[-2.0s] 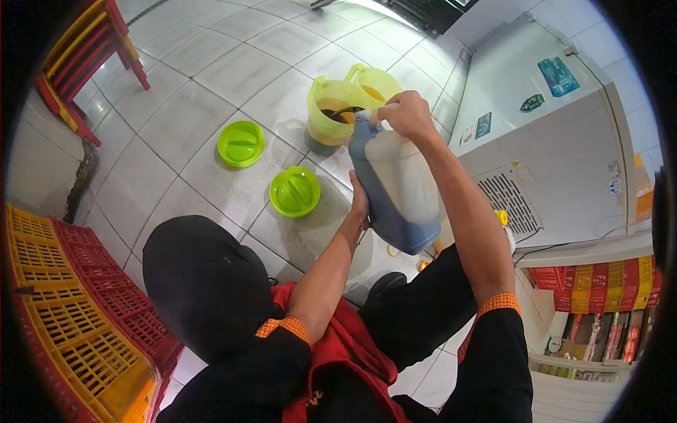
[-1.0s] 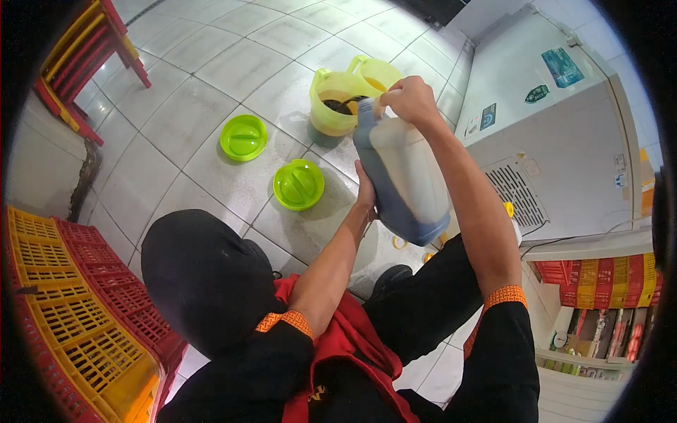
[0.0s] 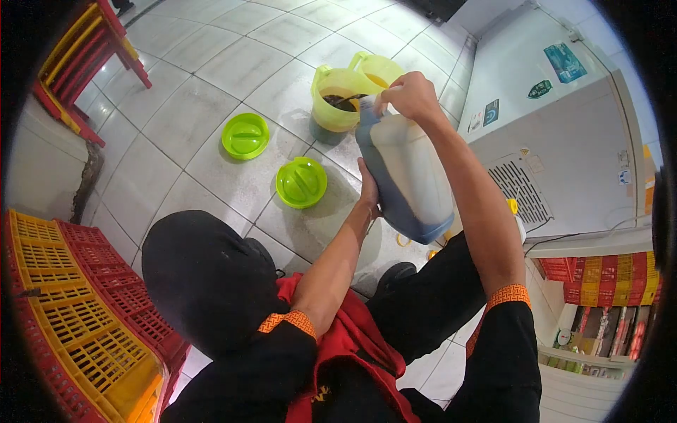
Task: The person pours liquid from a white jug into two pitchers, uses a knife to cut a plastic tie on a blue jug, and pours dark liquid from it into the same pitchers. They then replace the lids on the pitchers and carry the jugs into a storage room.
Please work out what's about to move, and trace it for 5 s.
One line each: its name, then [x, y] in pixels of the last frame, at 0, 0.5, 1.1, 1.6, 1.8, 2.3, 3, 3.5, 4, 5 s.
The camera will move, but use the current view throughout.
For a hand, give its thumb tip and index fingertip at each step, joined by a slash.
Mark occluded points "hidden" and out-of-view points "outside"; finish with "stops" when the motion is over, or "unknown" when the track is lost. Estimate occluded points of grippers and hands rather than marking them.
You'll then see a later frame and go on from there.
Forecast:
translucent jug of dark liquid: [405, 172] [406, 174] [405, 174] [405, 173] [404, 172] [401, 173] [401, 173] [394, 164] [389, 154] [401, 167]
left hand: [358, 156]/[390, 167] [359, 156]/[392, 165] [359, 156]/[390, 165] [357, 156]/[390, 164] [356, 156]/[389, 162] [354, 156]/[386, 164] [353, 156]/[388, 163] [345, 142]/[373, 144] [338, 134]/[351, 144] [398, 122]/[401, 133]
right hand: [386, 100]/[393, 97] [386, 99]/[394, 95] [386, 97]/[395, 93] [386, 98]/[394, 94] [385, 99]/[393, 94] [383, 99]/[391, 95] [382, 98]/[392, 96] [393, 99]/[401, 94] [405, 147]/[409, 146] [427, 241]/[433, 232]

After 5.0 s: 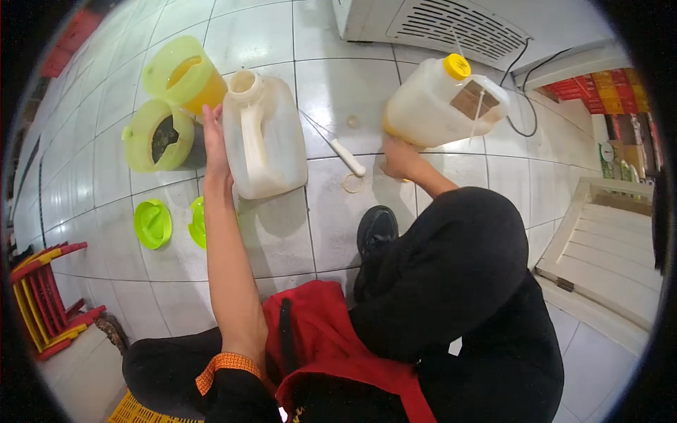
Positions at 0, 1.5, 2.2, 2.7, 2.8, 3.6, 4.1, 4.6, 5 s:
orange screw cap: [405, 170] [405, 170] [395, 161] [386, 154] [374, 127] [362, 151] [351, 105] [254, 89] [238, 88]
left hand: [208, 105]/[236, 98] [259, 8]/[272, 21] [315, 47]/[298, 58] [305, 38]/[301, 54] [280, 21]/[291, 41] [252, 137]/[244, 122] [215, 127]/[220, 128] [249, 156]/[243, 137] [258, 158]/[249, 142]
right hand: [381, 165]/[384, 147] [271, 92]/[273, 59] [382, 157]/[392, 143] [382, 161]/[381, 147] [367, 137]/[367, 124] [357, 156]/[361, 133] [342, 115]/[347, 106] [271, 95]/[245, 83] [222, 53]/[277, 59]

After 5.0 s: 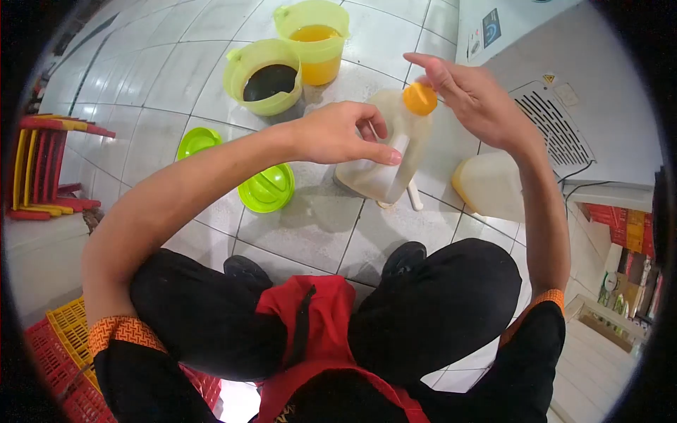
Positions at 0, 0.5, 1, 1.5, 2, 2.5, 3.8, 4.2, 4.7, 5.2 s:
green pitcher lid: [266, 186] [266, 186] [266, 186] [266, 182] [249, 176] [236, 75] [248, 66] [248, 66] [248, 66] [263, 73]
green pitcher lid: [199, 144] [199, 144] [199, 144] [199, 144] [199, 144] [199, 144] [182, 139] [190, 97] [248, 25] [311, 6]
left hand: [396, 161]/[378, 139] [400, 162]/[382, 166] [382, 175]/[362, 166] [257, 205]/[257, 204] [210, 194]/[236, 180] [199, 136]/[215, 135] [152, 165]/[168, 151] [128, 134]/[163, 103] [197, 70]/[210, 65] [243, 68]/[263, 58]
right hand: [427, 63]/[445, 93] [420, 113]/[409, 90] [391, 85]/[420, 90] [313, 226]/[313, 211] [271, 204]/[261, 185] [238, 56]/[260, 43] [192, 61]/[209, 65] [184, 82]/[174, 106] [239, 17]/[265, 21] outside/[326, 9]

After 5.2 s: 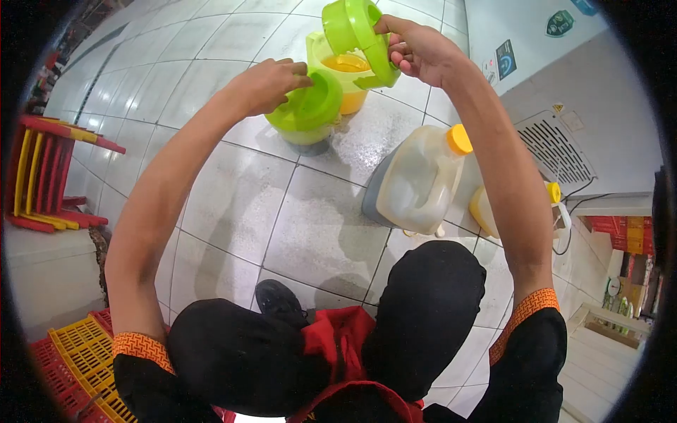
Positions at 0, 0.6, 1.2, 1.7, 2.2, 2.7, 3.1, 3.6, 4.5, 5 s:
white jug with yellow cap: [513, 209] [513, 209] [513, 209] [513, 209] [513, 209] [513, 209] [513, 209] [513, 209] [513, 209] [530, 208]
green pitcher lid: [307, 102] [295, 54] [276, 51] [268, 43] [283, 77] [304, 97] [306, 100] [302, 102] [318, 84] [318, 84]
green pitcher lid: [360, 38] [441, 48] [430, 54] [434, 37] [434, 32] [413, 41] [366, 34] [343, 44] [351, 53] [351, 53]
left hand: [283, 93]/[305, 85] [269, 55]/[290, 38] [259, 72]/[259, 37] [242, 55]/[260, 26] [260, 78]/[278, 57] [285, 87]/[303, 89] [287, 94]/[307, 93] [286, 91]/[306, 95] [389, 126]/[392, 117] [471, 191]/[451, 199]
right hand: [373, 28]/[379, 44] [454, 39]/[457, 58] [446, 47]/[442, 64] [448, 26]/[432, 36] [451, 9]/[429, 11] [434, 25]/[417, 29] [375, 16]/[381, 30] [342, 24]/[362, 19] [431, 70]/[431, 61] [548, 224]/[548, 216]

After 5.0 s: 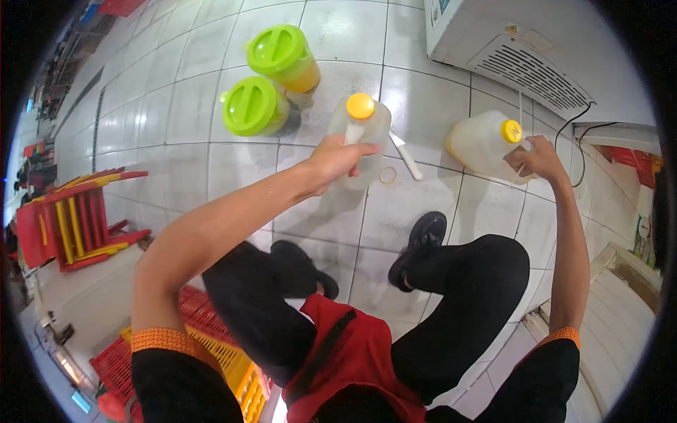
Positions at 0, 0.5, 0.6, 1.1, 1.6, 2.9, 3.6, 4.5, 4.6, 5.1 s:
translucent jug of dark liquid: [358, 135] [359, 212] [407, 232] hidden hidden hidden hidden [640, 291] [638, 293] [623, 306]
white jug with yellow cap: [489, 146] [544, 289] [538, 331] outside [564, 403] hidden [626, 291] [625, 299] stops
orange screw cap: [361, 106] [411, 155] [506, 178] hidden hidden hidden hidden [643, 292] [642, 294] [625, 306]
left hand: [380, 151]/[368, 160] [390, 223]/[370, 228] [461, 259]/[437, 265] unknown
right hand: [518, 161]/[522, 152] [550, 327]/[540, 322] [544, 363]/[532, 360] outside [571, 414]/[557, 417] unknown

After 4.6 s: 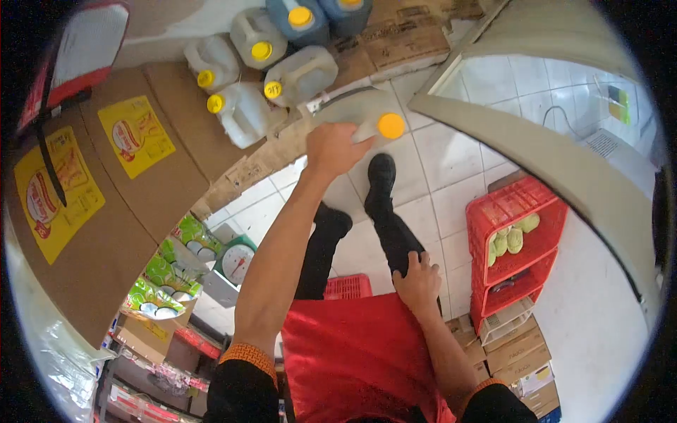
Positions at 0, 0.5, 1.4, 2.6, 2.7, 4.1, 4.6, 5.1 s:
translucent jug of dark liquid: [354, 122] [383, 48] [361, 43] hidden hidden hidden hidden hidden
orange screw cap: [390, 126] [411, 47] [389, 21] hidden hidden hidden hidden hidden
white-handled knife: [595, 88] [595, 88] [595, 88] [595, 88] [595, 88] [595, 88] [590, 87] [627, 91]
thin orange plastic seal ring: hidden hidden hidden hidden hidden [630, 96] [596, 78] hidden
left hand: [371, 141]/[350, 140] [391, 60]/[371, 51] [252, 351]/[259, 348] [618, 184]/[595, 169] [619, 152]/[602, 148] unknown
right hand: [399, 274]/[415, 254] [438, 253]/[454, 241] [422, 326]/[418, 317] [606, 234]/[600, 230] [610, 229]/[605, 225] [627, 103]/[624, 101] [588, 80]/[586, 82] [625, 86]/[626, 88]

